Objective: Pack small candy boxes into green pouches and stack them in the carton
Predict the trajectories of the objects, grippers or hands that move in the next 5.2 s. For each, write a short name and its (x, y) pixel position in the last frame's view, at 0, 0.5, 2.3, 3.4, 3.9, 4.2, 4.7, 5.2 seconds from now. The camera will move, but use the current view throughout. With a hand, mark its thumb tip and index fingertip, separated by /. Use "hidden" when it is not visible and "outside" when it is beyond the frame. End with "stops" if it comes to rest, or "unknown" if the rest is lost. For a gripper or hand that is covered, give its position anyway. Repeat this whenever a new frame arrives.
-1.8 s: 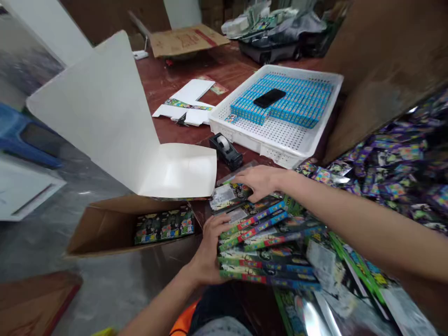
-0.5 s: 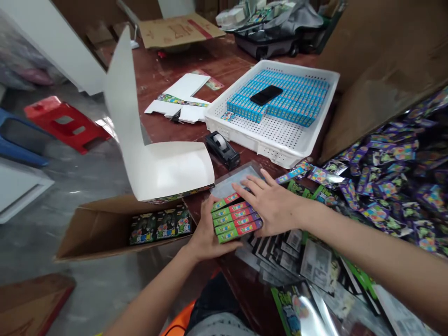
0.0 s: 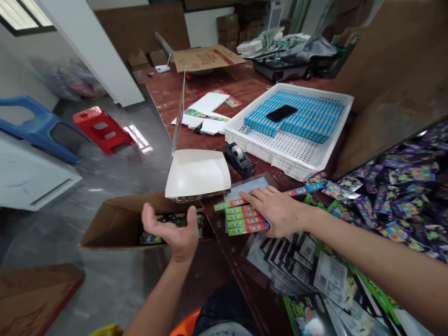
stack of filled green pouches: (258, 213) (256, 214) (187, 172) (208, 170) (208, 170) (204, 171) (212, 175) (210, 175)
white display carton with open lid: (198, 175) (198, 175) (198, 175) (210, 177) (210, 184) (207, 186) (214, 183) (213, 182)
left hand: (195, 212)/(152, 210) (242, 232)/(233, 202) unknown
right hand: (262, 230)/(240, 194) (262, 238)/(242, 187) (200, 191)/(190, 149) (223, 182)/(203, 162) (209, 179)/(194, 175) (209, 186)/(200, 167) (247, 231)/(248, 212) (215, 222)/(216, 204)

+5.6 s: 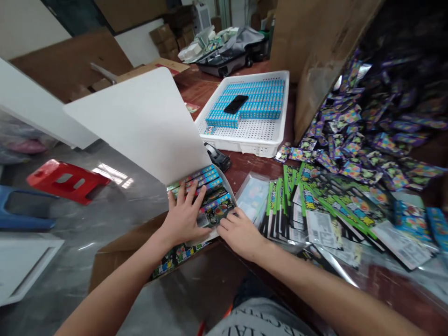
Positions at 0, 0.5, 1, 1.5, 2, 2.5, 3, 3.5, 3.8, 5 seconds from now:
stack of filled green pouches: (199, 194) (203, 187) (208, 193) (206, 192) (201, 188) (206, 184) stops
green printed pouch: hidden hidden hidden hidden hidden (286, 238) (336, 269) (390, 295) (381, 293) (307, 248)
left hand: (211, 226)/(207, 187) (199, 189)/(203, 178) (207, 200)/(215, 185) (212, 202)/(217, 184) (211, 195)/(213, 175) (308, 231)/(298, 220) outside outside outside (350, 237)/(329, 223)
right hand: (222, 230)/(223, 233) (235, 235)/(237, 210) (241, 230)/(237, 224) (249, 230)/(251, 223) (327, 199)/(314, 194) outside outside outside outside outside

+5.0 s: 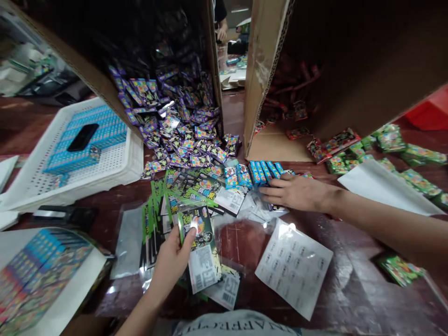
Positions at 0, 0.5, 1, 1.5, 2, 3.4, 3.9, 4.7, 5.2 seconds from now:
green printed pouch: (200, 248) (202, 232) (202, 232) (202, 232) (199, 255) (206, 277) (213, 282) (229, 292) (229, 292)
blue candy box: hidden hidden (228, 252) (238, 289) (244, 293) hidden hidden hidden hidden
purple candy packet: hidden (255, 171) (248, 256) (265, 290) (266, 306) (258, 294) hidden hidden hidden
red candy box: (344, 206) (344, 206) (344, 206) (344, 206) (344, 206) (344, 206) (344, 206) (344, 206) (350, 235)
green candy box: (405, 244) (405, 244) (405, 244) (405, 244) (405, 244) (405, 244) (405, 244) (376, 226) (410, 274)
left hand: (196, 232)/(193, 223) (234, 193)/(232, 158) (229, 280)/(224, 225) (229, 324)/(239, 265) (195, 270)/(224, 263) (202, 292)/(208, 258) unknown
right hand: (277, 200)/(265, 204) (248, 168)/(251, 161) (247, 297)/(238, 228) (260, 320)/(260, 252) (251, 315)/(246, 274) (267, 329)/(255, 277) (277, 294)/(269, 254) (368, 245)/(371, 210) (413, 285)/(416, 258)

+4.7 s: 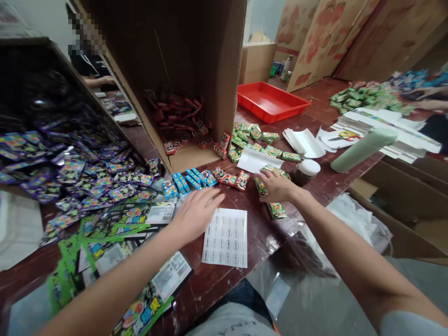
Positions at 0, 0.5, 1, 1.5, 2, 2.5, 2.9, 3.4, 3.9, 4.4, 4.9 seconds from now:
green printed pouch: (154, 294) (154, 294) (154, 294) (154, 294) (154, 294) (140, 317) (126, 319) (129, 308) (134, 285) (168, 293) (180, 285)
red candy box: (242, 180) (249, 197) (258, 217) (263, 234) (261, 241) (203, 263) (179, 273) hidden hidden hidden hidden
green candy box: (262, 186) (274, 203) (284, 213) (279, 233) (277, 241) (218, 253) (189, 267) (179, 266) hidden hidden hidden
left hand: (213, 209)/(224, 197) (245, 188)/(252, 176) (260, 202)/(260, 194) (266, 249)/(263, 212) (264, 258)/(261, 217) (175, 310)/(167, 264) (168, 314)/(160, 268) (166, 306)/(158, 264) (176, 272)/(144, 241) (169, 264)/(164, 254) (173, 249)/(177, 242)
right hand: (260, 199)/(255, 178) (270, 208)/(271, 193) (287, 222)/(282, 198) (278, 253)/(271, 212) (271, 257)/(263, 219) (219, 281)/(197, 247) (187, 290)/(159, 261) (189, 276)/(168, 253) (175, 263)/(159, 234) (188, 251)/(189, 232) (197, 247)/(192, 236)

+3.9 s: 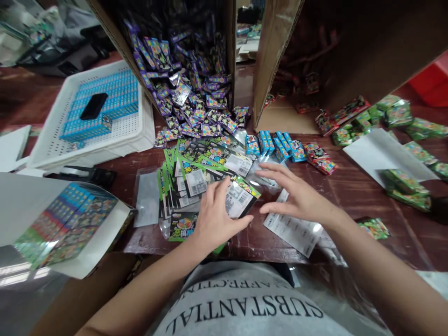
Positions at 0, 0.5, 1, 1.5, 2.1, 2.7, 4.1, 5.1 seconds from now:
green printed pouch: (227, 207) (254, 231) (266, 232) (274, 229) (283, 228) (265, 228) (254, 227) (239, 204)
white sticker sheet: (295, 224) (295, 224) (295, 224) (295, 224) (299, 219) (285, 217) (307, 220) (307, 220)
left hand: (248, 216)/(233, 177) (247, 207)/(242, 196) (255, 197)/(257, 193) (272, 195)/(270, 198) (289, 201)/(285, 202) (298, 175)/(287, 187) (246, 193)/(250, 197) (210, 203)/(205, 181)
right hand: (260, 211)/(252, 178) (270, 207)/(272, 191) (280, 209)/(276, 196) (288, 200)/(284, 203) (293, 185)/(295, 184) (310, 181)/(309, 185) (263, 189)/(260, 171) (287, 216)/(315, 187)

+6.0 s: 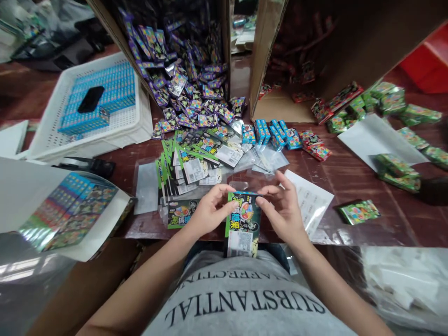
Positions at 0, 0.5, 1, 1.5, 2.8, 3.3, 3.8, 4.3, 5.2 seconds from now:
green printed pouch: hidden hidden hidden hidden hidden hidden (198, 199) (219, 203) (236, 187)
left hand: (237, 202)/(235, 194) (237, 192)/(238, 192) (240, 197)/(241, 192) (244, 200)/(245, 197) (91, 225)/(85, 207) (100, 218)/(80, 205) (200, 197)/(205, 189) (226, 203)/(225, 193) (208, 125)/(216, 111)
right hand: (261, 200)/(276, 173) (256, 194)/(271, 162) (265, 190)/(271, 164) (250, 198)/(252, 193) (187, 192)/(184, 175) (198, 187)/(190, 185) (203, 194)/(194, 174) (234, 189)/(231, 186) (279, 142)/(280, 126)

